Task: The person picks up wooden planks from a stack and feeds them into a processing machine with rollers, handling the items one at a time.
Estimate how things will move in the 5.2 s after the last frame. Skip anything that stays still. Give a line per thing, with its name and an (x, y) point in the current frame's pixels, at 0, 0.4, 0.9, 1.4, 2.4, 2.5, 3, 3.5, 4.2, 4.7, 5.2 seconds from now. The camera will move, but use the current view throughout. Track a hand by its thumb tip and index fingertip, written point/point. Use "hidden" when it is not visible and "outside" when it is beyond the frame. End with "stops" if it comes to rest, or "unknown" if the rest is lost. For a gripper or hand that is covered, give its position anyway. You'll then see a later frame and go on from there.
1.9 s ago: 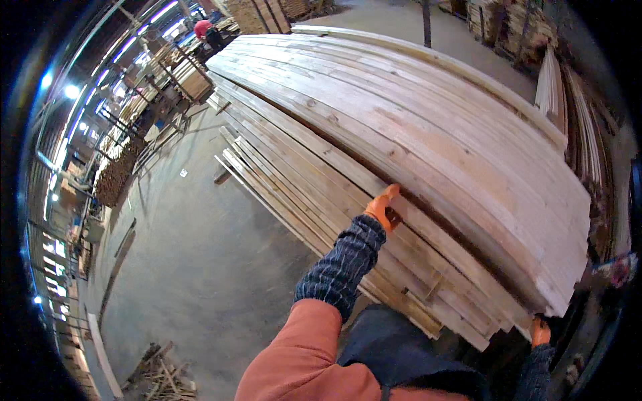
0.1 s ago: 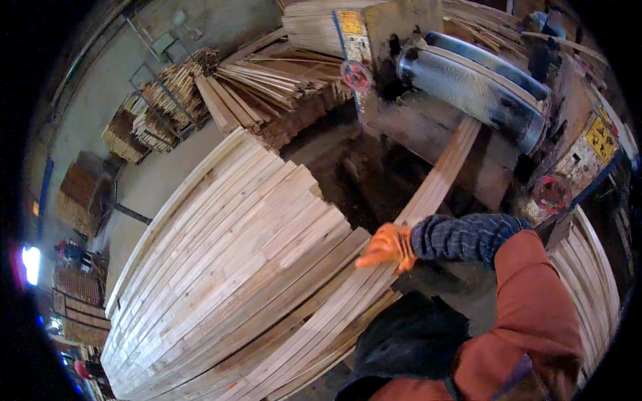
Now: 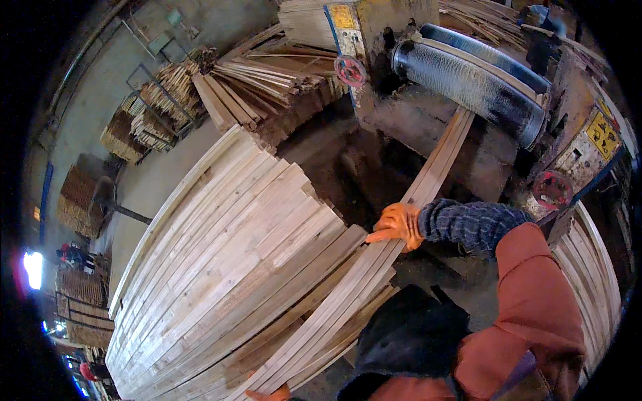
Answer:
bundle of pale wooden planks: (351, 291) (361, 311) (327, 345) (320, 352) (322, 334) (330, 328) (385, 267) (435, 212) (435, 176) (435, 176) hidden
bundle of pale wooden planks: hidden hidden hidden hidden hidden hidden hidden hidden (285, 305) (264, 337) (239, 380)
left hand: outside/(246, 382) (318, 364)/(321, 350) (308, 375)/(284, 358) (363, 321)/(337, 296) (307, 356)/(278, 338) (301, 364)/(275, 346) (367, 321)/(343, 305) (281, 338)/(271, 331) (236, 341)/(245, 338) (245, 345)/(248, 341) (293, 360)/(294, 344)
right hand: (399, 251)/(361, 246) (384, 299)/(344, 304) (420, 248)/(385, 243) (385, 288)/(351, 284) (387, 275)/(350, 273) (390, 266)/(356, 268) (394, 289)/(358, 280) (439, 248)/(404, 238) (371, 237)/(364, 221) (377, 237)/(376, 223) (270, 374)/(267, 357)

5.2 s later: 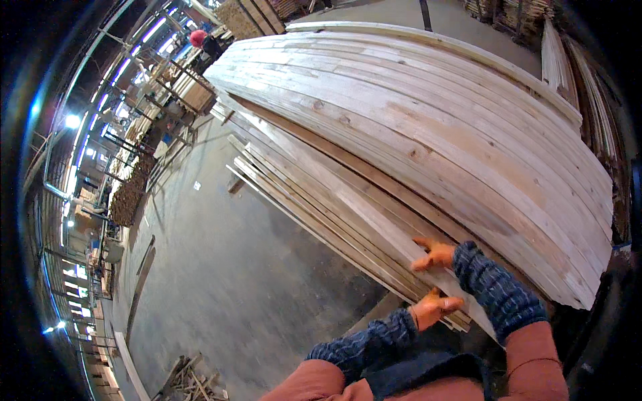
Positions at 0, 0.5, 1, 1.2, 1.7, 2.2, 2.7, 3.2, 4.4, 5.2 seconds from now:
bundle of pale wooden planks: (376, 223) (447, 256) (491, 280) (524, 301) (526, 307) (504, 300) (469, 290) (476, 297) (524, 338) (567, 355)
left hand: (450, 297)/(459, 284) (342, 190)/(359, 186) (326, 194)/(345, 191) (309, 206)/(325, 195) (418, 250)/(429, 259) (438, 296)/(456, 269) (458, 305)/(475, 274) (405, 280)/(425, 250) (495, 346)/(517, 318) (535, 355)/(554, 333)
right hand: (416, 271)/(418, 246) (488, 324)/(498, 282) (492, 318)/(505, 279) (512, 319)/(525, 283) (527, 319)/(528, 288) (516, 321)/(520, 289) (519, 325)/(525, 299) (528, 331)/(533, 304) (515, 351)/(527, 319) (559, 344)/(565, 339)

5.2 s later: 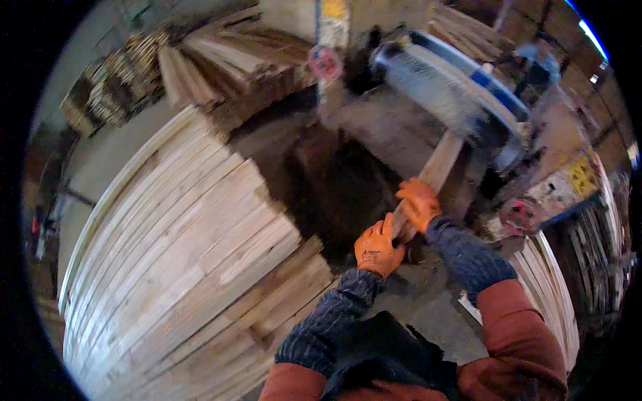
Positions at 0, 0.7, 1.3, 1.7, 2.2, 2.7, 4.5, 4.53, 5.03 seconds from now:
bundle of pale wooden planks: (429, 182) (449, 144) hidden hidden hidden hidden hidden hidden hidden
bundle of pale wooden planks: hidden (213, 350) (181, 378) (189, 377) (181, 383) (169, 379) (345, 309) (350, 308) (368, 296)
left hand: (399, 248)/(384, 218) (218, 359)/(224, 360) (217, 355)/(224, 357) (227, 346)/(230, 353) (223, 370)/(203, 373) (188, 382)/(169, 364) (275, 344)/(248, 333) (283, 345)/(256, 334) (247, 388)/(223, 374)
right hand: (405, 204)/(403, 195) (343, 240)/(341, 233) (273, 321)/(260, 303) (276, 315)/(256, 297) (257, 341)/(223, 326) (345, 278)/(310, 268) (333, 285)/(307, 281) (324, 296)/(298, 295) (361, 263)/(331, 261)

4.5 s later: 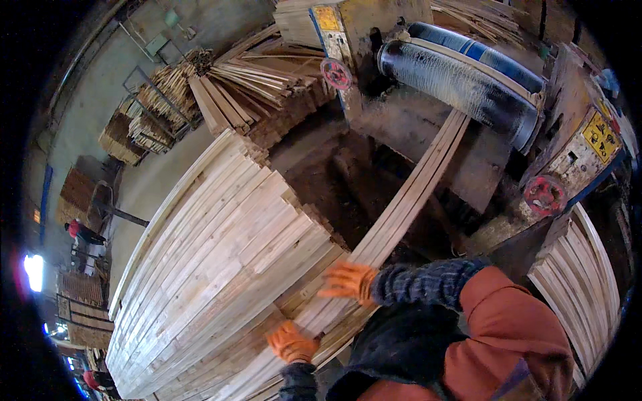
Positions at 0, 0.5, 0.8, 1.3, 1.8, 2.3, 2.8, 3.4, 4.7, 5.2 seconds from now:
bundle of pale wooden planks: (341, 289) (360, 280) (384, 243) (406, 241) (367, 244) (366, 214) (366, 214) hidden hidden hidden
bundle of pale wooden planks: hidden hidden hidden hidden hidden (199, 330) (186, 354) (183, 392) (279, 316) (302, 304)
left hand: (314, 337)/(290, 327) (280, 378)/(259, 364) (284, 360)/(264, 342) (343, 332)/(314, 309) (333, 313)/(310, 298) (188, 330)/(199, 330) (195, 337)/(195, 331) (261, 353)/(270, 339) (249, 386)/(230, 389) (296, 351)/(297, 340)
right hand: (350, 290)/(324, 289) (385, 258)/(353, 257) (400, 238)/(368, 225) (355, 311)/(317, 305) (388, 265)/(354, 249) (330, 199)/(335, 182) (330, 212)/(329, 194) (242, 370)/(235, 355) (351, 267)/(311, 269) (338, 296)/(300, 299)

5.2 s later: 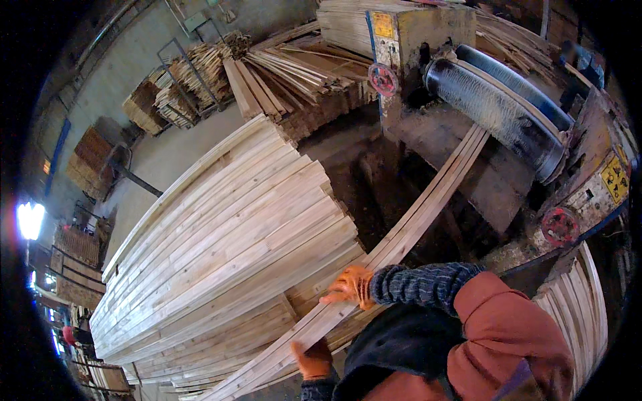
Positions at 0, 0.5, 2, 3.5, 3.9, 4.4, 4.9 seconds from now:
bundle of pale wooden planks: (346, 299) (348, 295) (328, 321) (413, 214) hidden hidden hidden
bundle of pale wooden planks: hidden hidden hidden (216, 335) (217, 356) (249, 342) (314, 312)
left hand: (311, 347)/(313, 335) (291, 353)/(275, 336) (309, 345)/(284, 319) (223, 328)/(227, 319) (287, 343)/(293, 327) (234, 352)/(216, 334) (238, 354)/(227, 337)
right hand: (365, 297)/(327, 294) (422, 246)/(391, 233) (386, 285)/(357, 270) (313, 273)/(313, 262) (247, 357)/(244, 343) (336, 317)/(316, 290) (347, 312)/(317, 293)

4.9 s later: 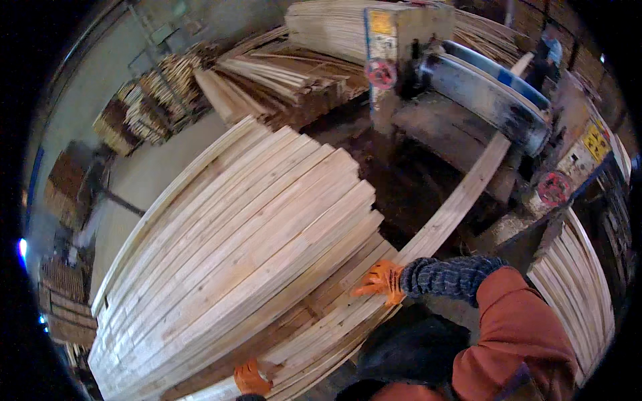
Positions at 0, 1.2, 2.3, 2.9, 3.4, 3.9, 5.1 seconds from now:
bundle of pale wooden planks: (351, 311) (394, 243) (405, 239) (430, 205) (458, 167) (457, 156) (486, 133)
left hand: (271, 377)/(253, 361) (321, 352)/(300, 336) (309, 360)/(283, 338) (346, 333)/(312, 312) (359, 298)/(354, 280) (430, 224)/(418, 198) (350, 381)/(348, 386)
right hand: (390, 301)/(355, 290) (427, 215)/(401, 209) (421, 228)/(390, 220) (390, 262)/(364, 254) (429, 210)/(410, 200) (430, 200)/(419, 182) (457, 263)/(459, 247)

